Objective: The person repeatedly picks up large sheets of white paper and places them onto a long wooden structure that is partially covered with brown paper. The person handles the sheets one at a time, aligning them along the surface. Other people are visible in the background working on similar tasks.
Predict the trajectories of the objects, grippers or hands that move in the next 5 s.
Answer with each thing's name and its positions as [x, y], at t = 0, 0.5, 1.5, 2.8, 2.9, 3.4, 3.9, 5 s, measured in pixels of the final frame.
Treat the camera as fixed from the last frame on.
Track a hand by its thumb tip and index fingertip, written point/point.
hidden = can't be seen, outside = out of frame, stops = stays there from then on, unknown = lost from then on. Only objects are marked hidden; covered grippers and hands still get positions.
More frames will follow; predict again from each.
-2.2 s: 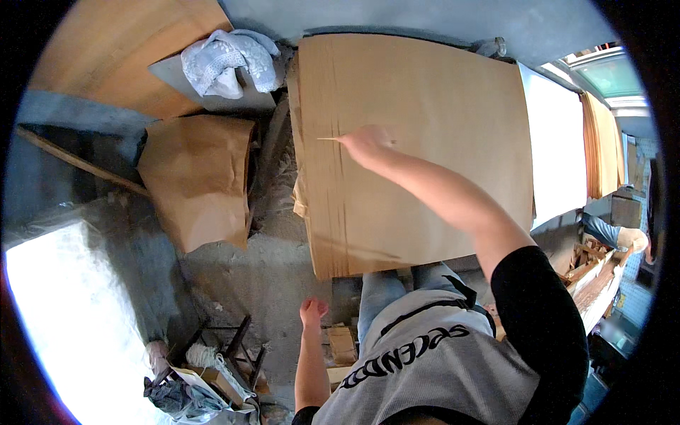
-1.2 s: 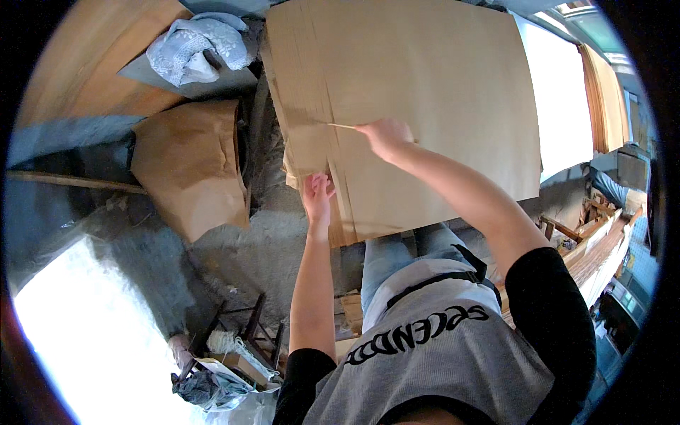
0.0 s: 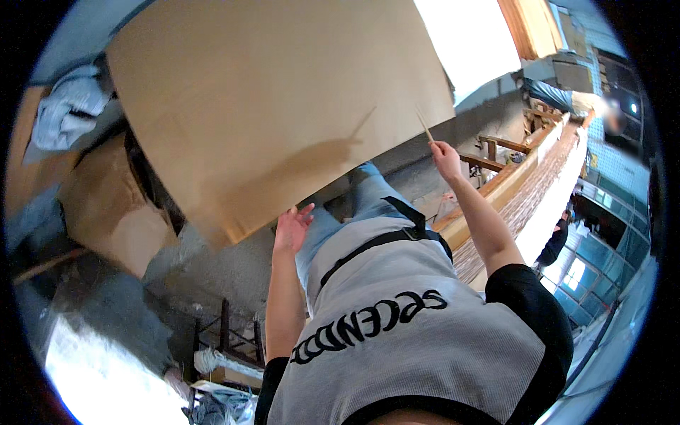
thin wooden stick: [430, 137] [446, 122] [459, 85] [281, 241] [286, 241] [420, 140] [445, 139] [457, 124]
large brown paper sheets: [282, 96] [339, 90] [348, 60] [189, 145] [193, 149] [194, 144] [201, 166] hidden
large white paper sheet: [471, 37] [471, 37] [470, 21] [339, 112] [335, 119] [367, 79] [332, 87] [322, 101]
left hand: [287, 208]/[294, 198] [279, 203]/[286, 204] [281, 212]/[286, 213] [307, 192]/[315, 185] [305, 193]/[313, 187] [302, 199]/[309, 195] [302, 209]/[306, 207] [271, 227]/[273, 230]
right hand: [432, 144]/[431, 144] [452, 130]/[451, 130] [457, 92]/[457, 93] [289, 236]/[284, 226] [297, 240]/[290, 227] [419, 146]/[418, 158] [440, 132]/[434, 133] [447, 113]/[442, 116]

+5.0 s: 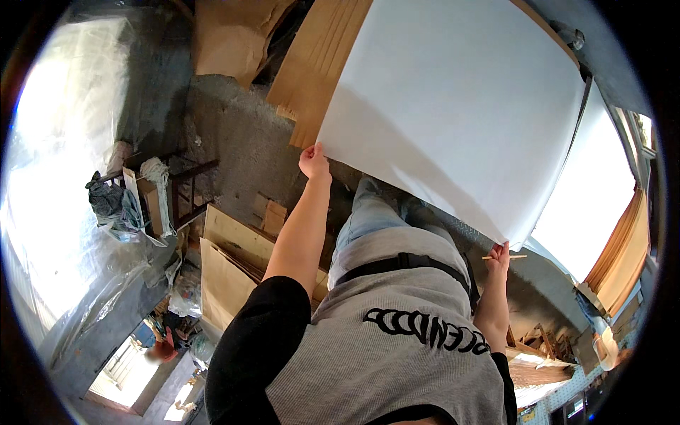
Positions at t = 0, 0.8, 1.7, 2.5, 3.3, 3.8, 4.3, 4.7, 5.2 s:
thin wooden stick: [505, 257] [504, 256] [476, 238] [486, 244] [545, 350] outside outside outside [412, 353]
large brown paper sheets: hidden hidden [346, 28] [415, 32] [594, 305] outside outside outside [460, 397]
large white paper sheet: [457, 112] [455, 115] [460, 105] [488, 127] [561, 340] hidden outside outside [423, 394]
left hand: [320, 144]/[317, 148] [321, 145]/[320, 151] [340, 144]/[343, 152] [324, 132]/[325, 142] unknown
right hand: [508, 242]/[503, 240] [507, 242]/[502, 240] [479, 228]/[471, 230] [483, 232]/[475, 234] [548, 345]/[542, 334] outside outside outside [407, 361]/[404, 353]

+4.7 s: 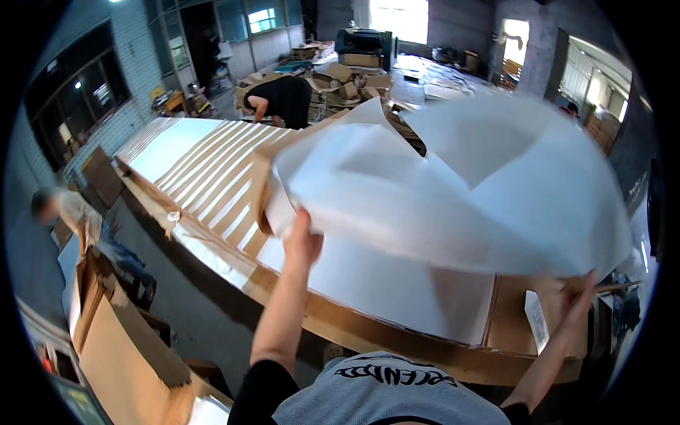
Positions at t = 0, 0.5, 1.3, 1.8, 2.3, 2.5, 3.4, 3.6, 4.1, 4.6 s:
thin wooden stick: [601, 290] [476, 352] [474, 354] [480, 354] [482, 353] [481, 354] [477, 350] [475, 349] [485, 356] [480, 370]
large brown paper sheets: [261, 186] [316, 205] [313, 207] [309, 218] [310, 218] [308, 219] [306, 209] [308, 205] [312, 200] [317, 194]
large white paper sheet: [446, 191] [407, 237] [397, 235] [389, 243] [389, 249] [389, 247] [397, 264] [395, 269] [412, 257] [416, 254]
left hand: [296, 213]/[303, 193] [323, 279]/[325, 279] [297, 275]/[299, 278] [281, 271]/[283, 279] [280, 273]/[283, 279] [281, 271]/[283, 278] [308, 291]/[311, 284] [307, 291]/[310, 284] [306, 290]/[308, 284] [301, 291]/[304, 286]
right hand: [577, 269]/[570, 269] [480, 340]/[477, 339] [483, 338]/[480, 337] [487, 336]/[485, 335] [486, 337]/[484, 336] [485, 338]/[483, 336] [476, 338]/[474, 336] [474, 338]/[471, 336] [477, 349]/[467, 353] [479, 374]/[471, 376]

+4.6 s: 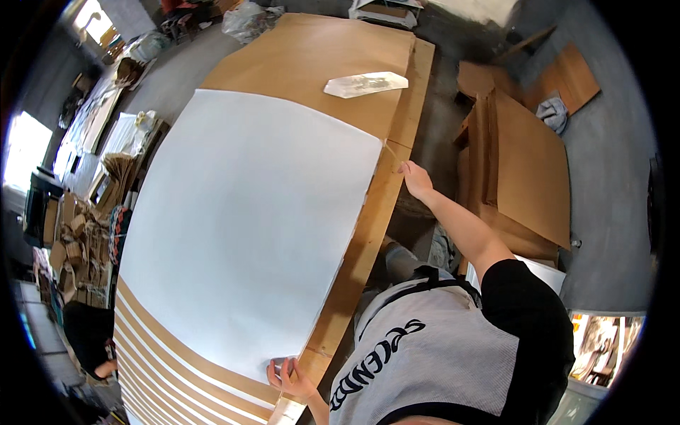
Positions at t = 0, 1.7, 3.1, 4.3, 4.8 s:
thin wooden stick: [398, 159] [499, 150] [524, 148] [526, 130] [503, 164]
large brown paper sheets: [531, 170] [531, 170] [531, 170] [527, 165] [517, 163]
left hand: [295, 363]/[289, 363] [443, 81]/[444, 82] [478, 68]/[477, 71] [514, 115]/[512, 117] [507, 95]/[501, 105]
right hand: [403, 162]/[402, 169] [501, 151]/[499, 156] [525, 146]/[523, 148] [525, 130]/[527, 132] [499, 154]/[497, 156]

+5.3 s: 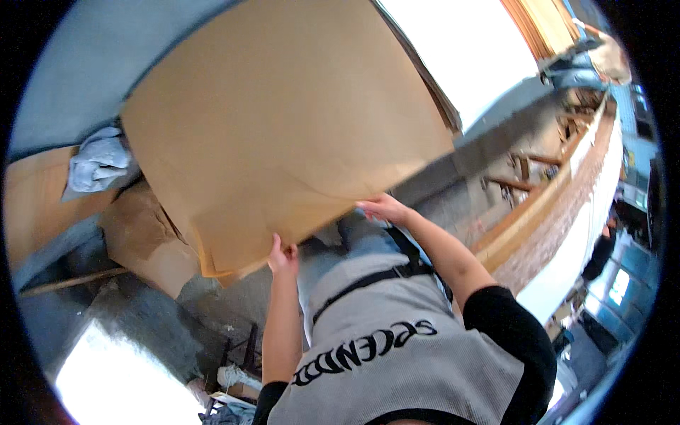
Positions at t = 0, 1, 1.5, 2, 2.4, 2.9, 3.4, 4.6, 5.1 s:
thin wooden stick: [356, 202] [396, 154] [398, 177] [465, 146] [459, 118] [476, 110] [486, 88] [254, 248] [348, 159]
large brown paper sheets: [287, 122] [273, 138] [282, 140] [306, 111] [316, 109] [303, 107] [294, 113] [204, 199] [392, 140]
large white paper sheet: [467, 48] [467, 48] [467, 48] [467, 48] [467, 48] [457, 32] [455, 24] [239, 174] [236, 149]
left hand: [274, 234]/[282, 235] [261, 234]/[268, 239] [268, 240]/[275, 242] [269, 251]/[275, 255] [282, 255]/[289, 257] [280, 247]/[289, 252] [283, 242]/[291, 247] [292, 234]/[296, 229] [301, 234]/[305, 237]
right hand: [360, 206]/[364, 213] [380, 163]/[385, 175] [388, 178]/[390, 187] [456, 149]/[454, 156] [459, 124]/[461, 125] [467, 114]/[469, 115] [484, 94]/[489, 97] [268, 255]/[272, 249] [346, 163]/[346, 165]

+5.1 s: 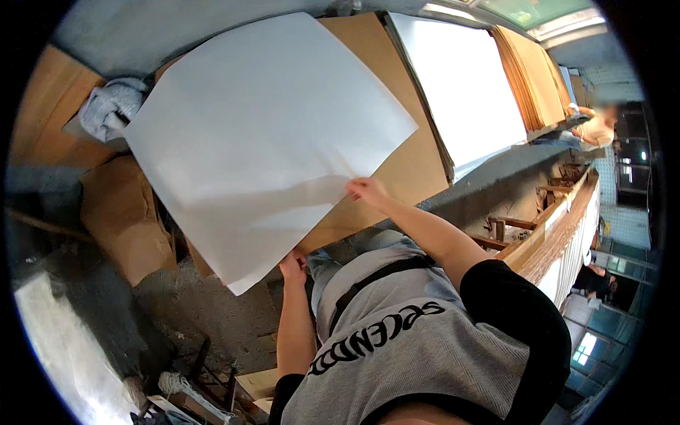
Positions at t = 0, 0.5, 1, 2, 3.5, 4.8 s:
thin wooden stick: [352, 183] [387, 160] [434, 195] [437, 208] [425, 206] [255, 231]
large brown paper sheets: [393, 175] [371, 203] [407, 206] [334, 242] [191, 197] [220, 209]
large white paper sheet: [266, 138] [278, 140] [304, 158] [311, 178] [326, 151] [273, 158]
left hand: [291, 245]/[293, 249] [283, 250]/[286, 254] [286, 263]/[287, 262] [252, 267]/[256, 266] [241, 273]/[246, 273] [272, 246]/[274, 243]
right hand: [350, 186]/[348, 188] [385, 156]/[388, 159] [431, 182]/[430, 184] [431, 192]/[430, 195] [412, 203]/[411, 209] [265, 224]/[255, 224]

